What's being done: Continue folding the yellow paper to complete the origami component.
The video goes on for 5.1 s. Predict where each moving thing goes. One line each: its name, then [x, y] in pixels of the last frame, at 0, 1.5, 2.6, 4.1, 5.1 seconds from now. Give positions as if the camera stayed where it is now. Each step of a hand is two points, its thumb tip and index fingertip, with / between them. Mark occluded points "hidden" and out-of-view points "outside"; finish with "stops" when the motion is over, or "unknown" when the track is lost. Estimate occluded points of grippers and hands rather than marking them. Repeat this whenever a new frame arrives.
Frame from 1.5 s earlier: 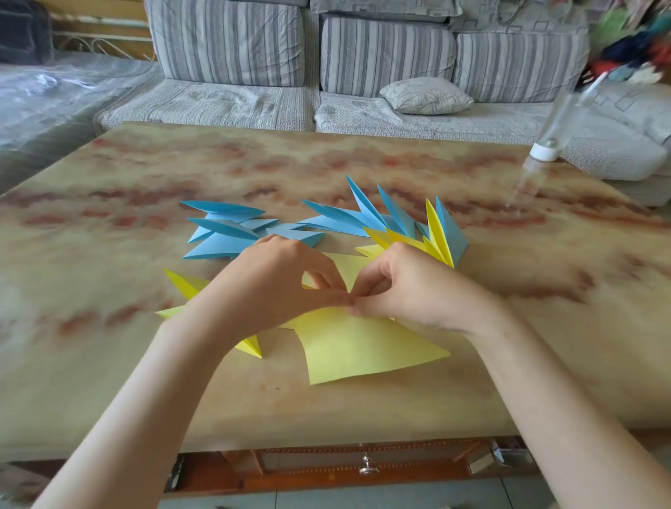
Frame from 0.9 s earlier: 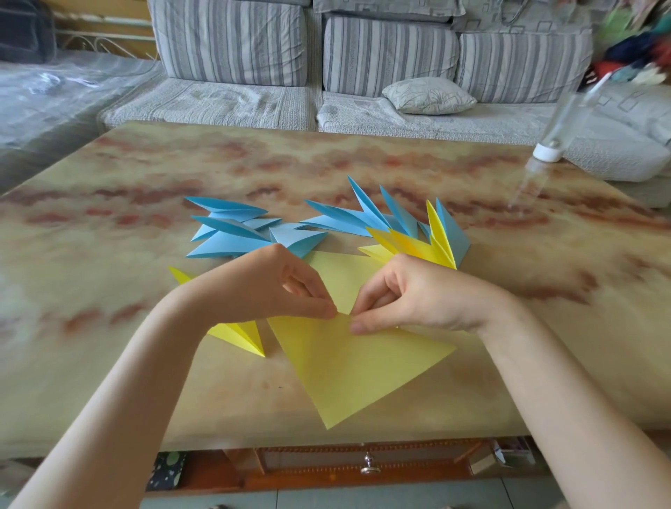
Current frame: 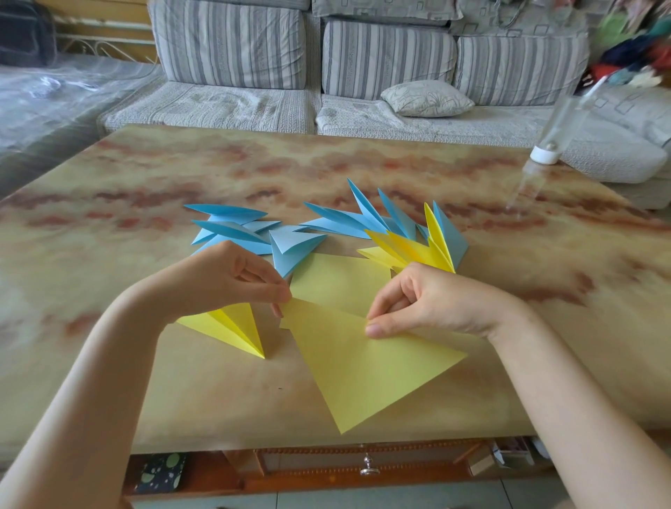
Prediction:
yellow paper sheet: [362, 362] [332, 258] [327, 277] [325, 267] [338, 291]
left hand: [294, 296]/[298, 301] [325, 271]/[333, 263] [314, 239]/[315, 232] [288, 228]/[295, 224] [334, 264]/[338, 263]
right hand: [364, 337]/[364, 337] [362, 277]/[362, 266] [350, 268]/[355, 258] [345, 260]/[344, 253] [342, 275]/[344, 266]

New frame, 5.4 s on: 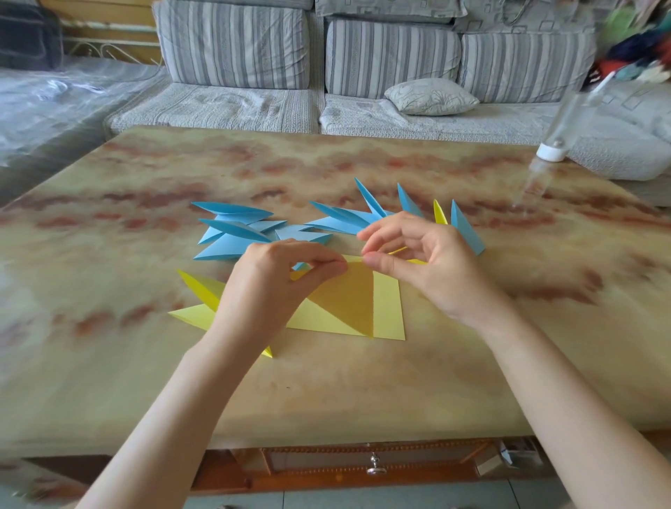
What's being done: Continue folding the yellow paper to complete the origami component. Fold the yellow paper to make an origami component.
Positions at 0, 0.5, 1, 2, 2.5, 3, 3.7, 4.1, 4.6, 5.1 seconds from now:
yellow paper sheet: [346, 295] [352, 300] [348, 287] [331, 306] [317, 291] [313, 290] [256, 315] [273, 320] stops
yellow paper sheet: [325, 319] [325, 319] [325, 319] [325, 319] [325, 319] [325, 319] [346, 297] [353, 265] [335, 296] [318, 281]
left hand: [342, 266]/[344, 265] [346, 268]/[348, 270] [339, 255]/[346, 259] [339, 254]/[335, 261] [313, 244]/[313, 251] [302, 243]/[302, 250] [261, 278]/[262, 278] [276, 261]/[272, 251] [310, 240]/[288, 244] [285, 254]/[268, 230]
right hand: [359, 260]/[363, 255] [355, 268]/[360, 264] [363, 250]/[363, 250] [343, 272]/[342, 272] [358, 292]/[357, 299] [351, 288]/[375, 323] [355, 332]/[350, 284] [377, 287]/[370, 265] [363, 322]/[340, 276] [344, 309]/[329, 269]

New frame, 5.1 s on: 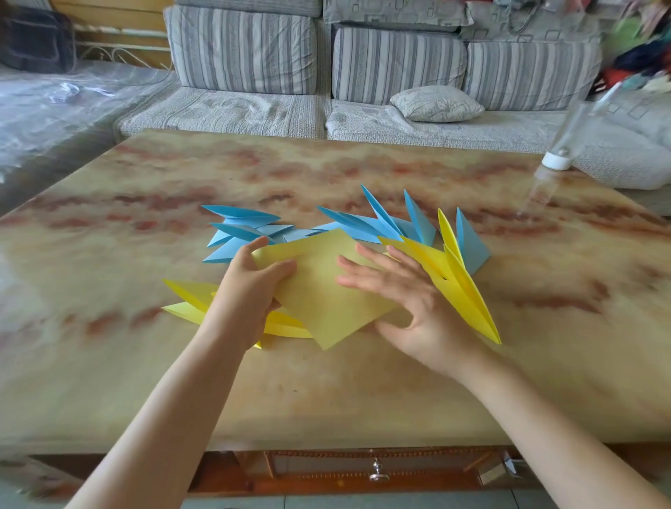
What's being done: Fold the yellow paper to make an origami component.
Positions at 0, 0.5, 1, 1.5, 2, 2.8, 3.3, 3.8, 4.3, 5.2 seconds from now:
yellow paper sheet: [327, 285] [345, 260] [363, 267] [341, 303] [337, 256] [352, 267] [352, 265] [343, 254] [338, 251] [355, 344]
left hand: [293, 258]/[276, 234] [308, 264]/[316, 238] [311, 249]/[325, 258] [346, 260]/[342, 256] [310, 234]/[311, 225] [324, 239]/[333, 235] [324, 239]/[333, 236] [310, 235]/[322, 234] [302, 238]/[308, 234] [367, 273]/[366, 271]
right hand: [352, 314]/[337, 274] [381, 272]/[381, 273] [389, 263]/[395, 251] [370, 288]/[368, 261] [373, 251]/[370, 249] [364, 256]/[359, 255] [365, 254]/[360, 256] [365, 257]/[356, 262] [366, 256]/[363, 260] [354, 306]/[356, 305]

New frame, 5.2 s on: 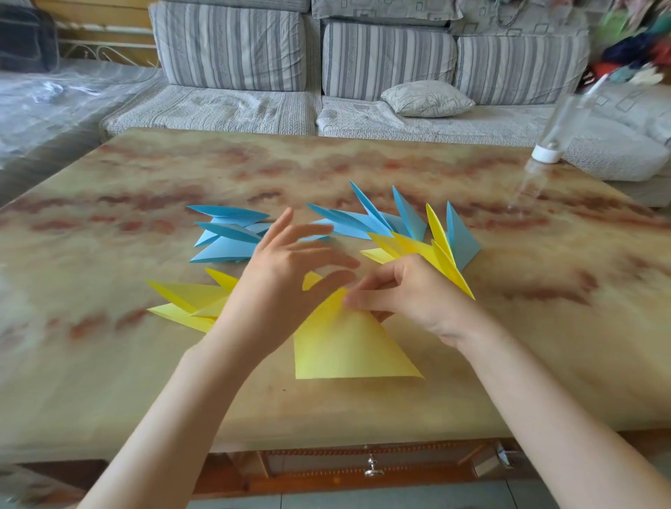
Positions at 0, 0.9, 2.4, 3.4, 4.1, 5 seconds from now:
yellow paper sheet: [344, 341] [349, 351] [321, 335] [360, 342] [350, 295] [331, 269]
left hand: [354, 270]/[354, 268] [343, 299]/[340, 300] [310, 287]/[308, 291] [311, 288]/[311, 291] [331, 237]/[318, 238] [339, 282]/[332, 254]
right hand: [343, 304]/[345, 302] [353, 312]/[356, 315] [381, 283]/[407, 310] [357, 310]/[362, 306] [364, 267]/[369, 266] [363, 291]/[355, 281]

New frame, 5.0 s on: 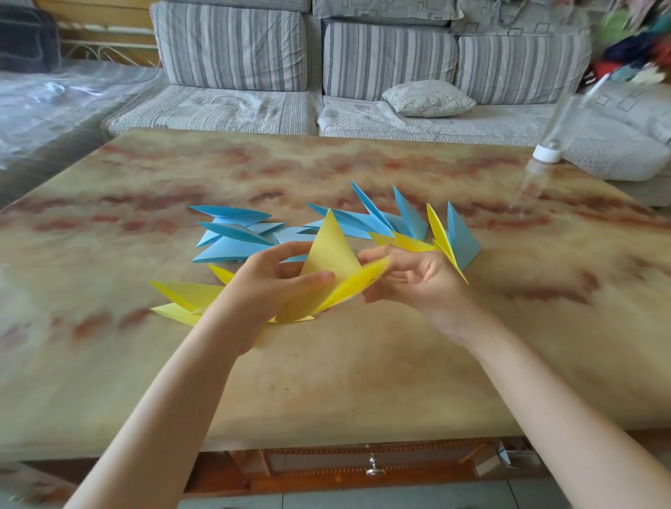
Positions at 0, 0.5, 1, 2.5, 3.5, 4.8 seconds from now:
yellow paper sheet: [333, 268] [336, 268] [330, 287] [328, 266] [328, 274] [332, 277]
left hand: [341, 281]/[334, 253] [327, 258]/[346, 261] [309, 240]/[317, 220] [332, 236]/[339, 243] [319, 242]/[295, 219] [314, 231]/[314, 223]
right hand: [365, 290]/[357, 280] [363, 273]/[362, 254] [356, 284]/[353, 270] [358, 279]/[362, 269] [356, 271]/[359, 259] [356, 272]/[361, 265]

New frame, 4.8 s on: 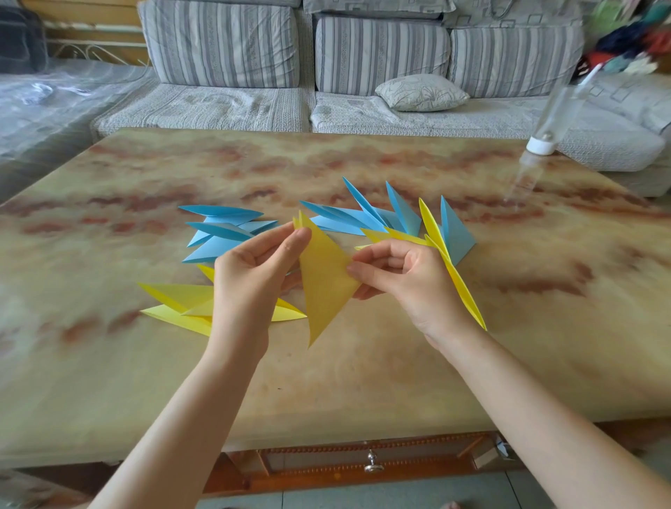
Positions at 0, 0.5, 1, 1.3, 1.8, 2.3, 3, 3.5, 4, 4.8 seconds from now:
yellow paper sheet: [323, 275] [321, 276] [330, 262] [335, 264] [332, 265] [327, 261] [327, 314] [324, 301] [318, 277] [346, 297]
left hand: [303, 228]/[303, 220] [296, 231]/[302, 224] [285, 232]/[288, 224] [289, 236]/[291, 226] [286, 235]/[290, 228] [279, 235]/[284, 224] [343, 270]/[342, 267] [322, 248]/[320, 253] [304, 229]/[305, 236] [344, 265]/[344, 266]
right hand: [347, 269]/[352, 261] [347, 261]/[350, 257] [348, 252]/[346, 248] [360, 241]/[356, 238] [360, 237]/[353, 240] [354, 247]/[349, 246] [340, 285]/[342, 283] [342, 281]/[344, 284] [365, 298]/[368, 304] [350, 270]/[358, 265]

